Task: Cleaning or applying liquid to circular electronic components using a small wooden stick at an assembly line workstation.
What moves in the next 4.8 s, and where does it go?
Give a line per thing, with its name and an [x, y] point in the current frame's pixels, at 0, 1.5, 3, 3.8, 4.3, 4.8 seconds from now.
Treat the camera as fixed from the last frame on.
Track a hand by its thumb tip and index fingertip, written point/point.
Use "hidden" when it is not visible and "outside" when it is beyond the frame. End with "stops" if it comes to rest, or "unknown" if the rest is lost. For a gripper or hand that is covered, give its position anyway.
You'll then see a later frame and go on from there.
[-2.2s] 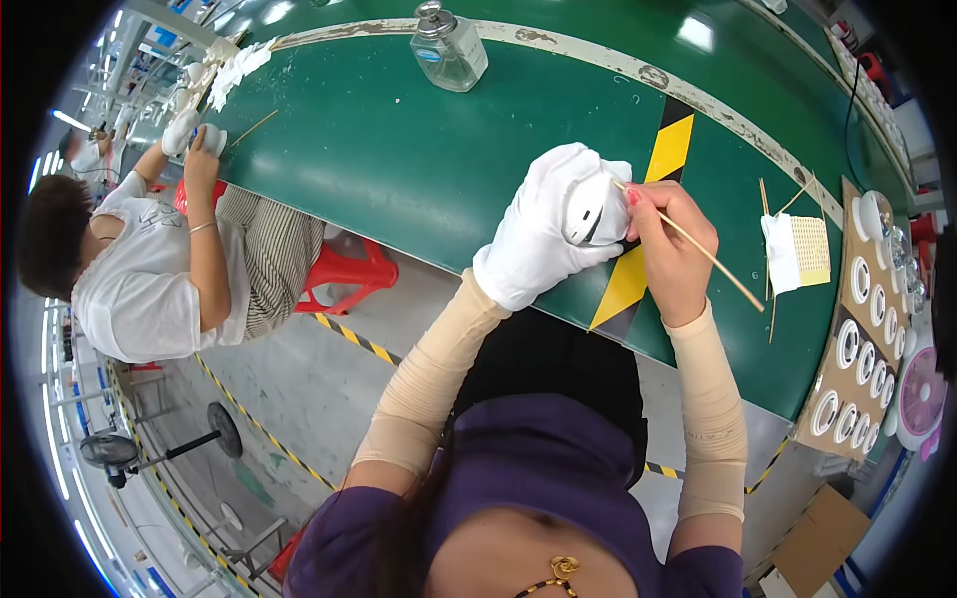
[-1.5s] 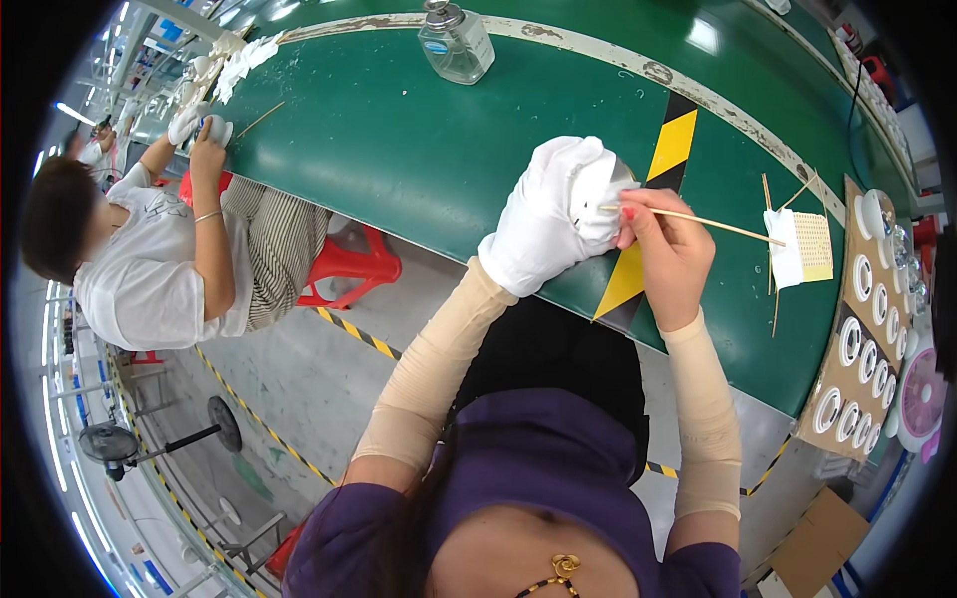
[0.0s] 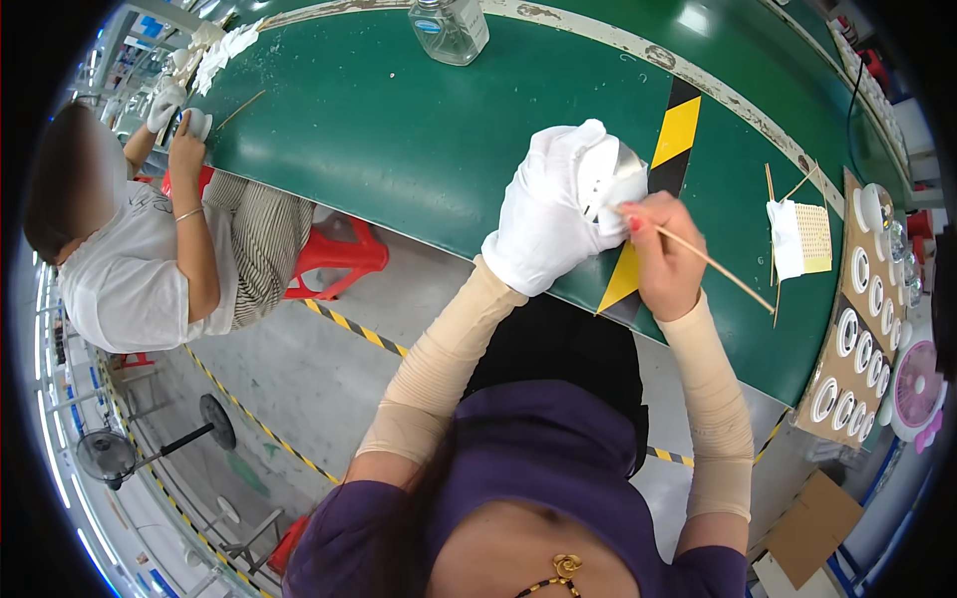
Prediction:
thin wooden stick: [694, 254] [692, 253] [691, 252] [715, 221] [709, 196] [708, 206]
small white cleaning wipe: [619, 206] [622, 193] [624, 187] [629, 190] [637, 180] [630, 177]
right hand: [635, 202]/[630, 198] [634, 202]/[626, 200] [633, 194]/[631, 196] [639, 170]/[638, 175] [665, 162]/[649, 177] [645, 170]/[643, 177]

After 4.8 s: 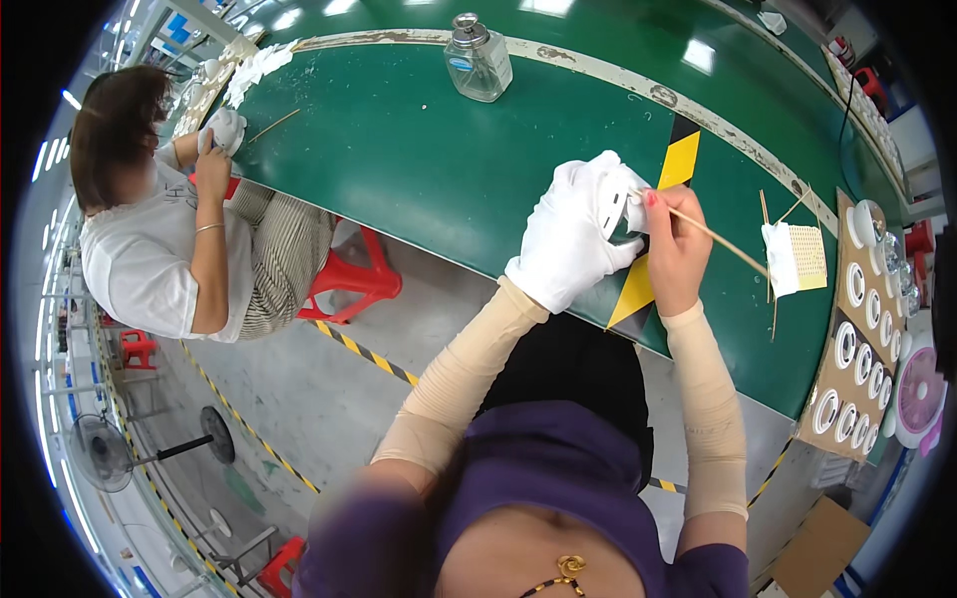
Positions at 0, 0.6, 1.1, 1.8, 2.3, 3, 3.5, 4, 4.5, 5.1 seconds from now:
white dome-shaped electronic housing: [619, 205] [621, 204] [619, 208] [623, 211] [627, 205] [628, 197] [637, 213] [627, 208] [621, 215] [620, 216]
thin wooden stick: [703, 230] [704, 249] [716, 223] outside outside outside outside [746, 195] [708, 261] [677, 288]
small white cleaning wipe: [634, 206] [634, 206] [642, 200] [479, 22] [502, 28] [500, 29] [516, 35] [662, 174] [636, 241] [622, 252]
left hand: [632, 241]/[606, 158] [636, 235]/[606, 152] [629, 247]/[605, 158] [640, 248]/[622, 161] [640, 239]/[629, 163] [644, 236]/[631, 154] [650, 247]/[637, 173] [639, 241]/[616, 159] [643, 251]/[617, 164] [634, 248]/[606, 167]
right hand: [647, 200]/[646, 206] [646, 211]/[640, 218] [666, 199]/[656, 195] [486, 11]/[490, 14] [507, 20]/[509, 23] [502, 15]/[507, 20] [507, 19]/[515, 22] [677, 165]/[676, 161] [646, 223]/[647, 222] [636, 237]/[639, 234]

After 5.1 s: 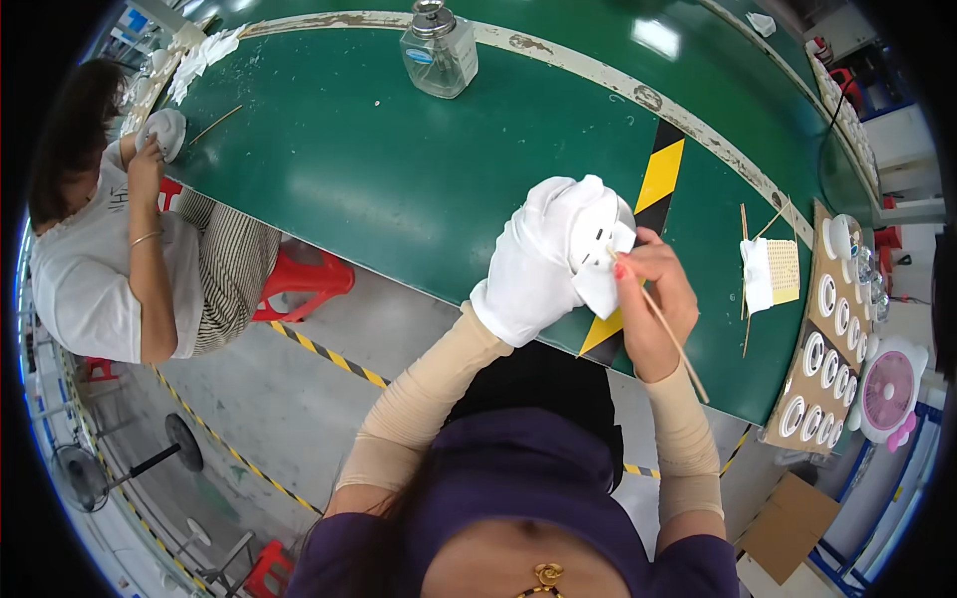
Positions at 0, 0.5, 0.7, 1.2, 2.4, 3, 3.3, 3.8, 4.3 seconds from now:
thin wooden stick: [659, 320] [654, 318] [653, 308] [675, 298] [686, 294] [684, 287] [686, 271] [692, 269] [676, 295]
small white cleaning wipe: [601, 278] [601, 277] [603, 263] [611, 256] [628, 250] [597, 232] [596, 230] stops
left hand: [611, 267]/[588, 182] [602, 256]/[588, 181] [609, 258]/[596, 185] [607, 260]/[594, 182] [600, 264]/[601, 183] [609, 256]/[597, 181] [606, 256]/[591, 173] [609, 258]/[581, 168] [604, 240]/[576, 170]
right hand: [617, 261]/[621, 260] [612, 263]/[618, 266] [616, 252]/[620, 252] [629, 239]/[629, 240] [643, 250]/[649, 237] [594, 240]/[609, 237] [594, 222]/[607, 224] [615, 217]/[619, 220] [609, 223]/[618, 233]

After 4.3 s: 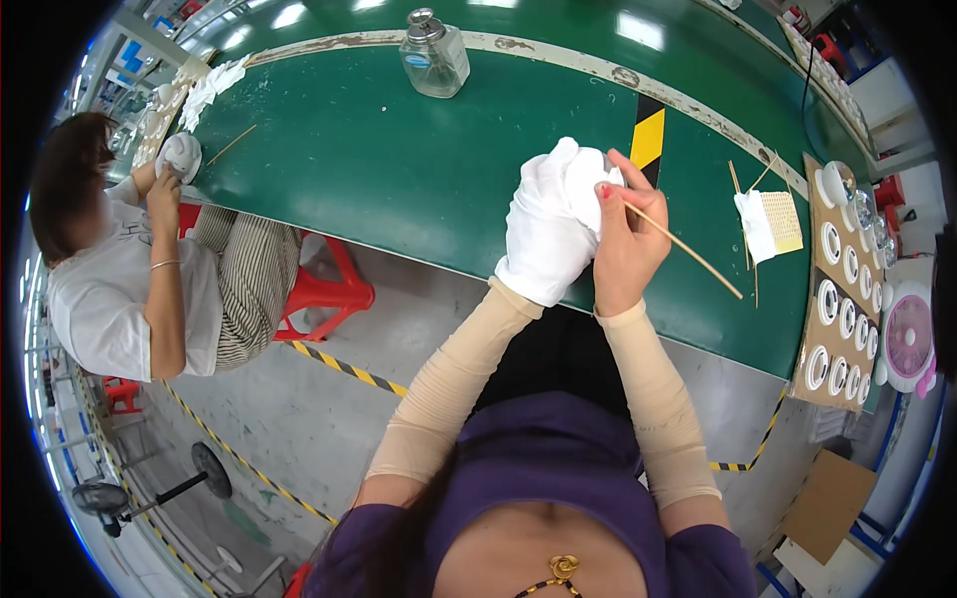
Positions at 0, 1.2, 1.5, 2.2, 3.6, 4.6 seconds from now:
white dome-shaped electronic housing: [592, 187] [568, 192] [564, 187] [594, 193] [595, 197] [592, 189]
thin wooden stick: [674, 241] [685, 227] [666, 215] [699, 198] [680, 253] [644, 285]
small white cleaning wipe: [592, 185] [580, 183] [586, 180] [599, 184] [594, 188] [601, 218]
left hand: [602, 206]/[566, 143] [586, 213]/[554, 155] [589, 217]/[550, 149] [611, 209]/[587, 152] [604, 215]/[571, 151] [603, 218]/[566, 145]
right hand: [602, 183]/[611, 192] [598, 185]/[600, 186] [591, 177]/[593, 175] [611, 174]/[613, 180] [597, 201]/[595, 206] [606, 228]/[611, 216]

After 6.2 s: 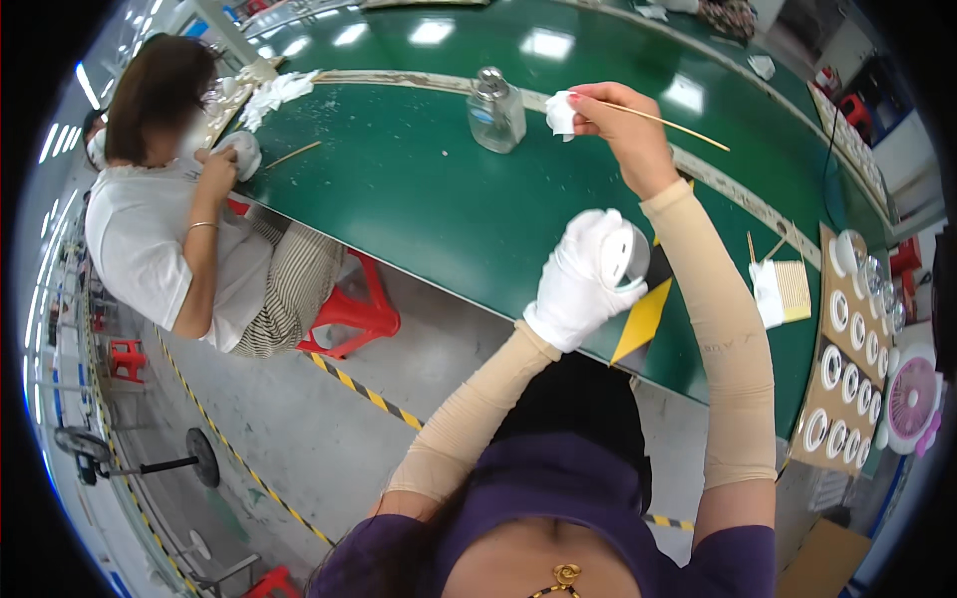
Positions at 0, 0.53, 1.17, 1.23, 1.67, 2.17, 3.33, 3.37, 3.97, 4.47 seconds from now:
thin wooden stick: [655, 120] [451, 98] [597, 27] [613, 49] [689, 193] [649, 213] [508, 29] [509, 30] [513, 25] [520, 33]
small white cleaning wipe: [561, 114] [492, 83] stops
left hand: [637, 287]/[612, 212] [646, 287]/[629, 214] [490, 149]/[461, 112] [480, 127]/[458, 93] [494, 94]/[485, 87] [458, 135]/[425, 103] [480, 216]/[469, 195] [480, 216]/[469, 194] [482, 215]/[472, 194] [490, 190]/[458, 150]
right hand: [578, 95]/[570, 92] [500, 78]/[510, 79] [591, 64]/[571, 79] [608, 84]/[586, 98] [700, 200]/[678, 209] [664, 198]/[658, 188] [500, 36]/[507, 30] [502, 35]/[509, 30] [510, 34]/[510, 33] [508, 47]/[509, 50]

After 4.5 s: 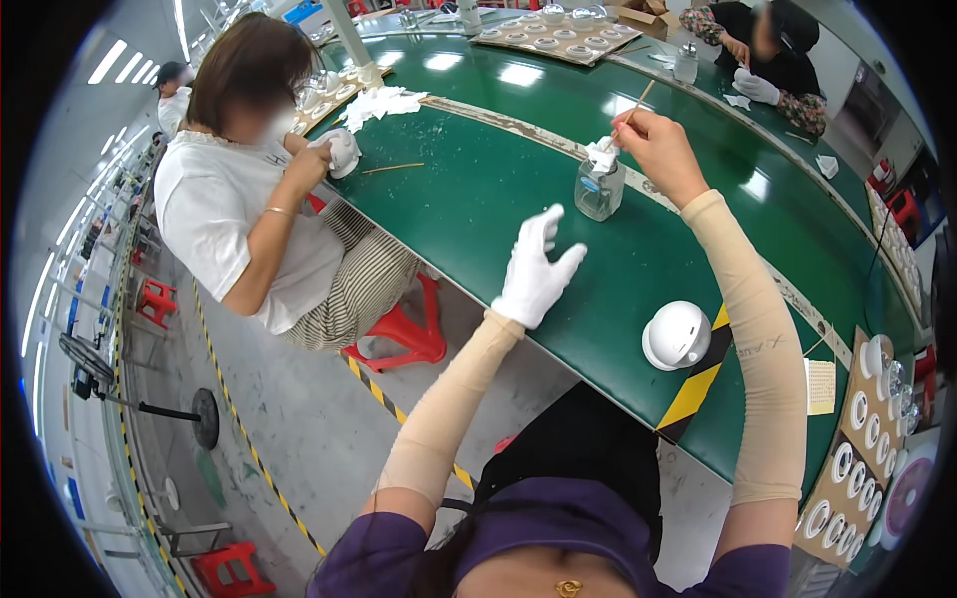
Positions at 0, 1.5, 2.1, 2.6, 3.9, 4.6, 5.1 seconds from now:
thin wooden stick: [631, 114] [721, 393] [723, 400] [713, 418] [712, 398] stops
small white cleaning wipe: [601, 154] [683, 335] stops
left hand: [577, 252]/[556, 209] [683, 374]/[691, 302] [681, 376]/[691, 304] [678, 374]/[691, 303] [685, 369]/[689, 302] stops
right hand: [620, 125]/[618, 127] [703, 370]/[706, 361] [706, 364]/[705, 346] [698, 375]/[698, 352] [688, 353]/[698, 353] [686, 357]/[694, 362] [691, 349]/[696, 354]

